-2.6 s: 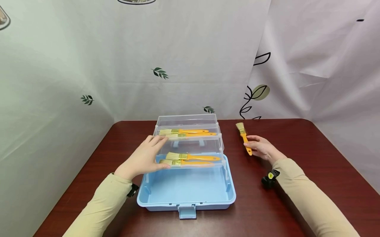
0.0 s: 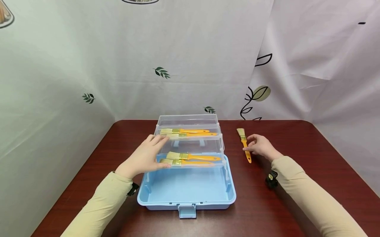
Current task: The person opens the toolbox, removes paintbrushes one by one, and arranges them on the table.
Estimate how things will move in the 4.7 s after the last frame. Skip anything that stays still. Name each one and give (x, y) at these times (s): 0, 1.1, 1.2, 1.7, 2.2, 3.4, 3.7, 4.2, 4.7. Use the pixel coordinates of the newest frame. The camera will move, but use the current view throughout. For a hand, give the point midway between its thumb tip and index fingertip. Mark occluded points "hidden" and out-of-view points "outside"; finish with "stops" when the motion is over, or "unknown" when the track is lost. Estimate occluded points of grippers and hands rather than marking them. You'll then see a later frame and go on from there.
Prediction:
right hand: (244, 145) (230, 143) (229, 142) (223, 137) (216, 126) (198, 126) (194, 130) (194, 132) (194, 133)

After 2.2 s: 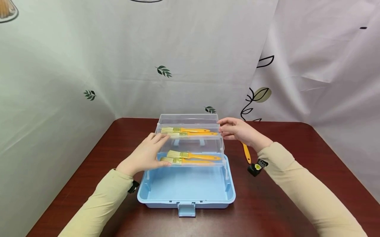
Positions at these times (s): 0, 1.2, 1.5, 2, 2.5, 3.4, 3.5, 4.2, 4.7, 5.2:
right hand: (217, 126) (199, 125) (195, 129) stops

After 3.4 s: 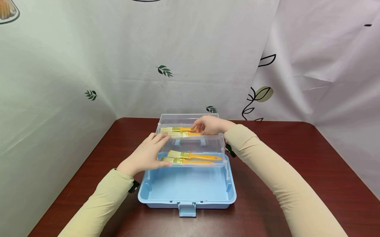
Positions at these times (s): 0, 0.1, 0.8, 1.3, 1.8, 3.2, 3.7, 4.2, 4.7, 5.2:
paintbrush with orange handle: (191, 134) (191, 134) (192, 134) (191, 134) (191, 129) (192, 111) (193, 114) (195, 123) (197, 130) (203, 136)
right hand: (193, 133) (194, 133) (194, 133) (195, 133) (194, 131) (191, 111) (193, 116) (195, 124) (196, 132) (203, 138)

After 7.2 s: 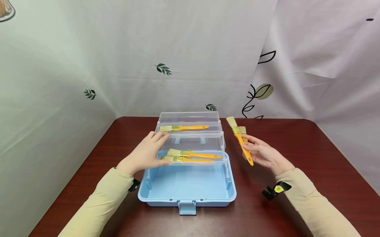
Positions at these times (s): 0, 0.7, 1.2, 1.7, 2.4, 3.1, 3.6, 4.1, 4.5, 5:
paintbrush with orange handle: (240, 140) (249, 138) (255, 138) (257, 140) (256, 140) (255, 142) stops
right hand: (241, 141) (250, 138) (255, 138) (256, 139) (254, 140) (255, 142) (255, 144) stops

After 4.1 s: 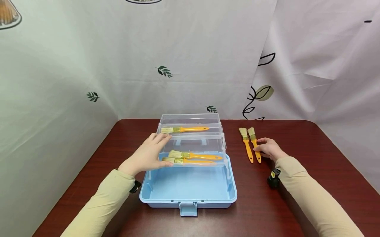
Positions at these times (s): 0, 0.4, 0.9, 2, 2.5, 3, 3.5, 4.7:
right hand: (255, 147) (254, 147) (256, 148) (256, 142) (251, 143) (243, 145) (235, 144) (223, 135)

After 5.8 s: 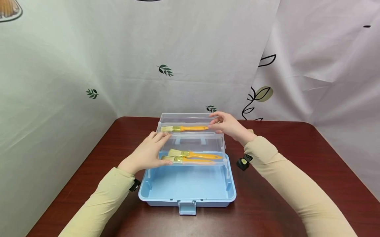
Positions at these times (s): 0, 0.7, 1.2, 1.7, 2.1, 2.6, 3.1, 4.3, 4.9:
right hand: (206, 122) (194, 125) (191, 127) (191, 127) (192, 126) (190, 129) stops

